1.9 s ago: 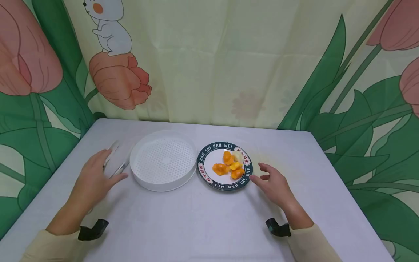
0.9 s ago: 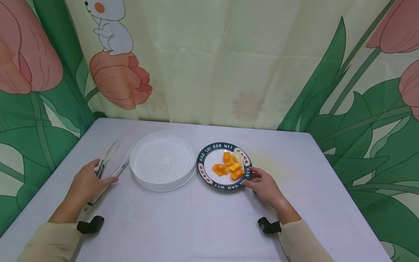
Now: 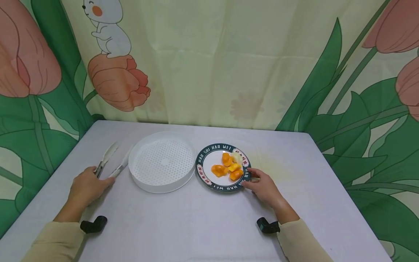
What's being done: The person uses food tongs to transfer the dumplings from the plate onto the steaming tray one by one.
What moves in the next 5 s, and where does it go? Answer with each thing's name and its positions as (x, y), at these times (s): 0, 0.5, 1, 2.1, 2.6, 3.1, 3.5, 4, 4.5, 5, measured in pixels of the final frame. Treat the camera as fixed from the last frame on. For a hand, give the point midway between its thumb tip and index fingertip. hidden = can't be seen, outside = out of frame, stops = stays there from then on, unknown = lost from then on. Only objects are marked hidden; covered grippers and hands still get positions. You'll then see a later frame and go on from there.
metal tongs with white tips: (105, 173) (100, 162) (120, 157) (179, 169) (186, 167) (190, 168) (190, 169) (184, 165) (164, 154) (146, 150)
orange dumpling: (219, 170) (219, 170) (219, 170) (219, 170) (219, 170) (219, 170) (219, 170) (215, 162) (199, 144) (177, 136)
left hand: (103, 175) (98, 164) (118, 160) (176, 171) (185, 169) (191, 170) (191, 171) (183, 167) (163, 157) (146, 153)

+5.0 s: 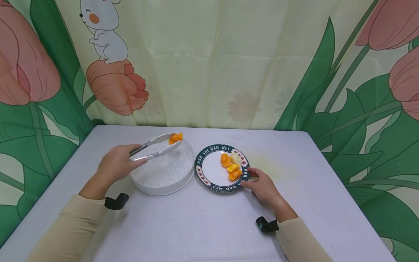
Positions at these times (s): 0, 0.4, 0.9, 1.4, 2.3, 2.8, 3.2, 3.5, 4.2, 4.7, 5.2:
metal tongs with white tips: (145, 152) (141, 153) (143, 155) (143, 155) (152, 154) (172, 157) (185, 159) (192, 160) (196, 163) stops
orange dumpling: (175, 138) (169, 140) (168, 143) (167, 144) stops
left hand: (145, 155) (140, 156) (140, 159) (140, 160) (152, 157) (172, 160) (185, 162) (193, 164) (198, 166) stops

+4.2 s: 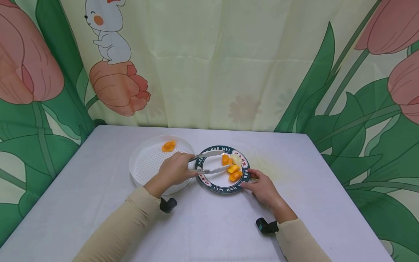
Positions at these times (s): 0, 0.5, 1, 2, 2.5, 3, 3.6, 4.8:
metal tongs with white tips: (197, 164) (197, 164) (196, 163) (176, 153) (158, 153) (153, 155) (153, 156) (165, 159)
orange dumpling: (227, 160) (227, 160) (226, 159) (208, 143) (190, 140) (182, 144) (180, 147) (179, 147)
left hand: (199, 167) (200, 167) (198, 167) (176, 156) (158, 156) (151, 159) (150, 161) (166, 162)

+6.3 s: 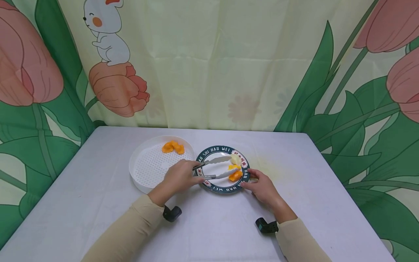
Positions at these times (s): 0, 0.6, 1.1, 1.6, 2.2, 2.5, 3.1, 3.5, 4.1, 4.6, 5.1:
metal tongs with white tips: (203, 170) (202, 170) (198, 169) (191, 166) (173, 160) (159, 159) (151, 159) (153, 161) (156, 164) (158, 160) (176, 165)
yellow dumpling: (234, 167) (231, 166) (229, 164) (225, 158) (208, 147) (194, 143) (184, 144) (185, 149) (185, 153) stops
left hand: (204, 173) (203, 174) (199, 173) (191, 170) (173, 162) (160, 161) (148, 163) (151, 166) (154, 168) (158, 164) (176, 169)

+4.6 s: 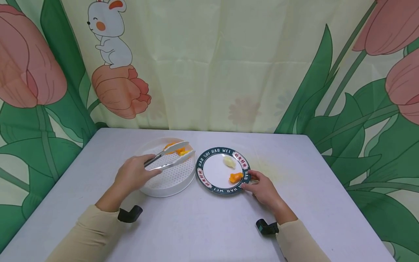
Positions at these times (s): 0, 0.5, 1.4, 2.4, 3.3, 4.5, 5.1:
metal tongs with white tips: (160, 161) (177, 166) (202, 177) (206, 182) (205, 177) (179, 161) (150, 156)
orange dumpling: (236, 178) (236, 178) (236, 178) (236, 178) (233, 173) (211, 148) (180, 140)
left hand: (159, 165) (177, 170) (205, 181) (207, 184) (206, 181) (179, 164) (149, 160)

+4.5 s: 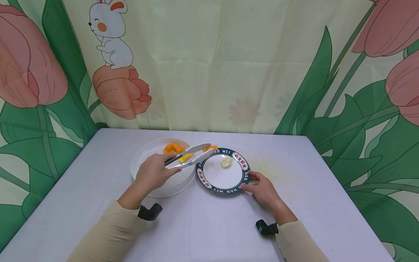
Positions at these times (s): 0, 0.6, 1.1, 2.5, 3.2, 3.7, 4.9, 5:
metal tongs with white tips: (179, 161) (150, 156) (137, 158) (137, 159) (177, 160) (195, 165) (202, 169) (202, 169)
orange dumpling: (211, 148) (181, 141) (165, 142) (159, 150) stops
left hand: (179, 164) (149, 160) (136, 162) (136, 163) (178, 164) (196, 169) (204, 173) (204, 172)

